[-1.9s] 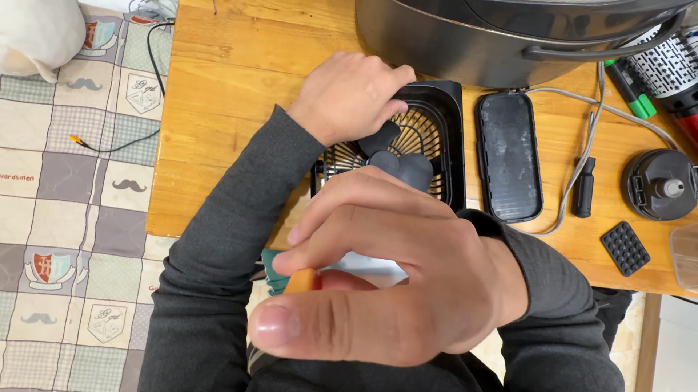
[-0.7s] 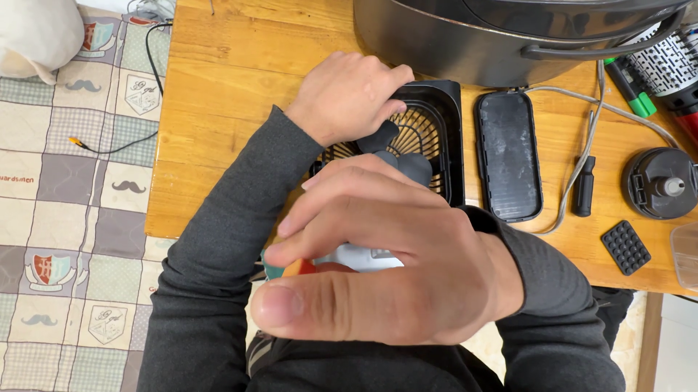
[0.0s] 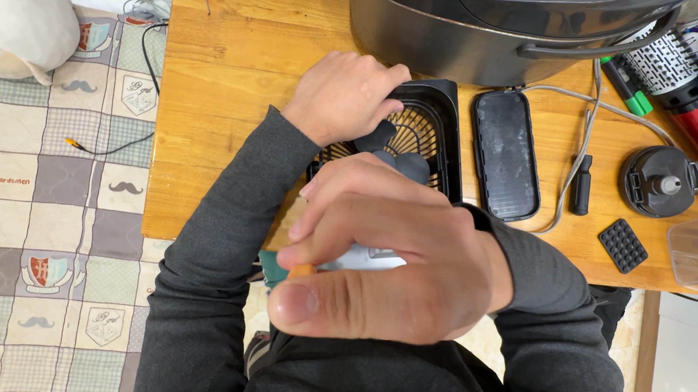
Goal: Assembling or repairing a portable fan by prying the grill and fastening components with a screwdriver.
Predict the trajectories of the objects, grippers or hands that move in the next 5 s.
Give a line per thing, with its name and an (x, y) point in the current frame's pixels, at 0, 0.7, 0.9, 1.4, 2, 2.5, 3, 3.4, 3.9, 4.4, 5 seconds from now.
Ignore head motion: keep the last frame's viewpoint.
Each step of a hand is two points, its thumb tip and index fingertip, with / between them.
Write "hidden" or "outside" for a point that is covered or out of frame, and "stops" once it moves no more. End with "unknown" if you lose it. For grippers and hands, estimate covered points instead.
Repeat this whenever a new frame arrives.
black portable fan with clear tank: (399, 167) (384, 171) (384, 170) (393, 167) (382, 176) stops
red and yellow screwdriver: (301, 271) (301, 295) (290, 288) (292, 288) (293, 307) (299, 293) (294, 280) (295, 294) (284, 294) (287, 297) (297, 288)
right hand: (284, 307)/(300, 273) (248, 308)/(279, 337) (268, 318)/(236, 330) (246, 324)/(291, 285) (234, 343)/(280, 306) (253, 336)/(310, 289) (259, 299)/(257, 310) (265, 322)/(275, 322) (237, 331)/(276, 290) (276, 283)/(258, 340) (288, 320)/(272, 331)

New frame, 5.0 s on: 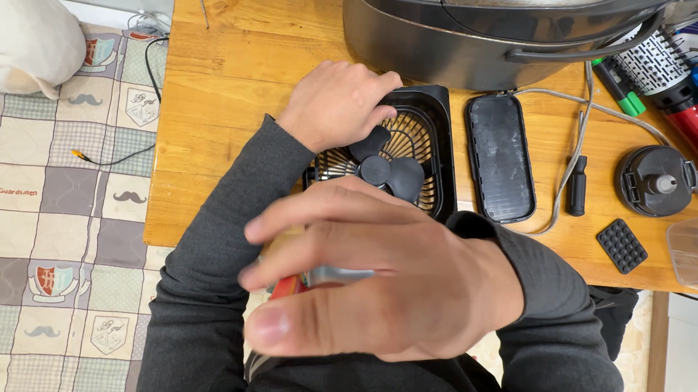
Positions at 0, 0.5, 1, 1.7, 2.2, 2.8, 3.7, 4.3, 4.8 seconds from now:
red and yellow screwdriver: (287, 287) (285, 302) (283, 302) (283, 297) (281, 286) (292, 275) (291, 274) (296, 271) (294, 283)
right hand: (279, 319)/(261, 327) (265, 300)/(264, 339) (254, 344)/(279, 287) (277, 285)/(283, 280) (241, 310)/(230, 325) (260, 324)/(246, 295) (276, 316)/(255, 310) (260, 310)/(326, 281) (258, 327)/(313, 288)

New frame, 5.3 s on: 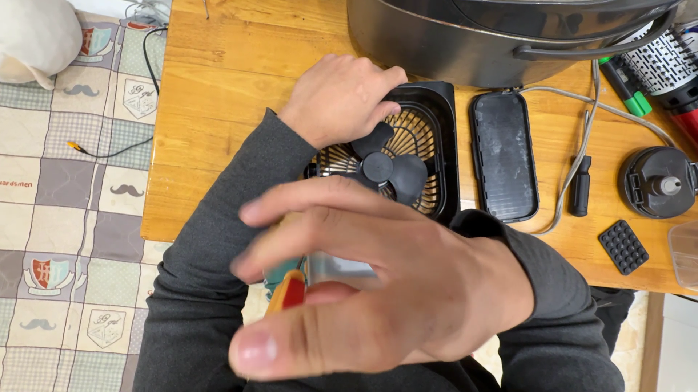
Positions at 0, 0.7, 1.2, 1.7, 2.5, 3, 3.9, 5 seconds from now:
red and yellow screwdriver: (288, 291) (295, 301) (297, 315) (291, 319) (310, 312) (669, 264) (623, 283) (597, 258)
right hand: (294, 271)/(256, 342) (261, 338)/(319, 296) (261, 364)/(317, 307) (253, 369)/(314, 305) (264, 316)/(306, 314) outside/(685, 257) (602, 306)/(572, 267) (598, 286)/(586, 234)

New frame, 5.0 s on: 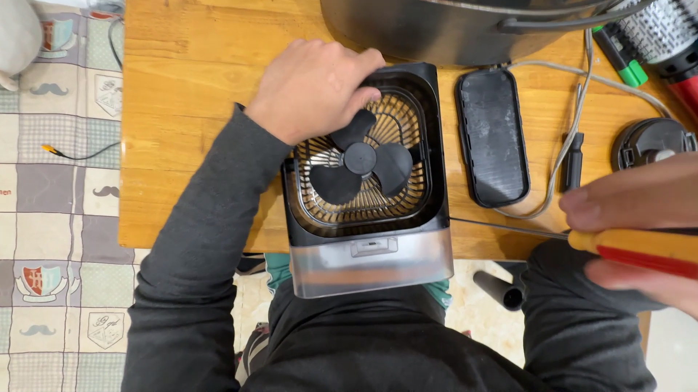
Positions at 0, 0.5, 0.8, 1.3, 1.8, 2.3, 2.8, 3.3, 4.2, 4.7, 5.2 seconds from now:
red and yellow screwdriver: (589, 241) (594, 271) (593, 270) (594, 260) (594, 259) (589, 253) (583, 246) (585, 251) hidden hidden (584, 269)
right hand: (590, 269)/(577, 217) (635, 358)/(614, 325) (669, 344)/(622, 234) (601, 293)/(597, 240) (572, 278)/(562, 240) (615, 276)/(572, 237) (597, 262)/(591, 245) (577, 283)/(592, 247) unknown

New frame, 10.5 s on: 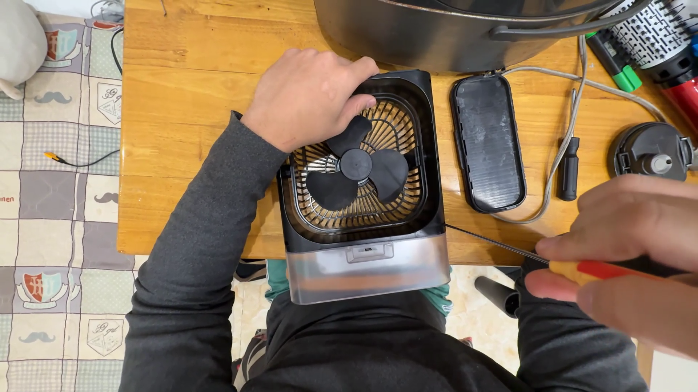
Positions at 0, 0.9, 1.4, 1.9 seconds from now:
black portable fan with clear tank: (362, 185) (360, 190) (382, 198) (386, 203)
red and yellow screwdriver: (570, 268) (487, 134) outside (351, 6)
left hand: (369, 98)/(356, 79) (272, 112)/(297, 91) (315, 100)/(346, 86) (324, 102)/(353, 90)

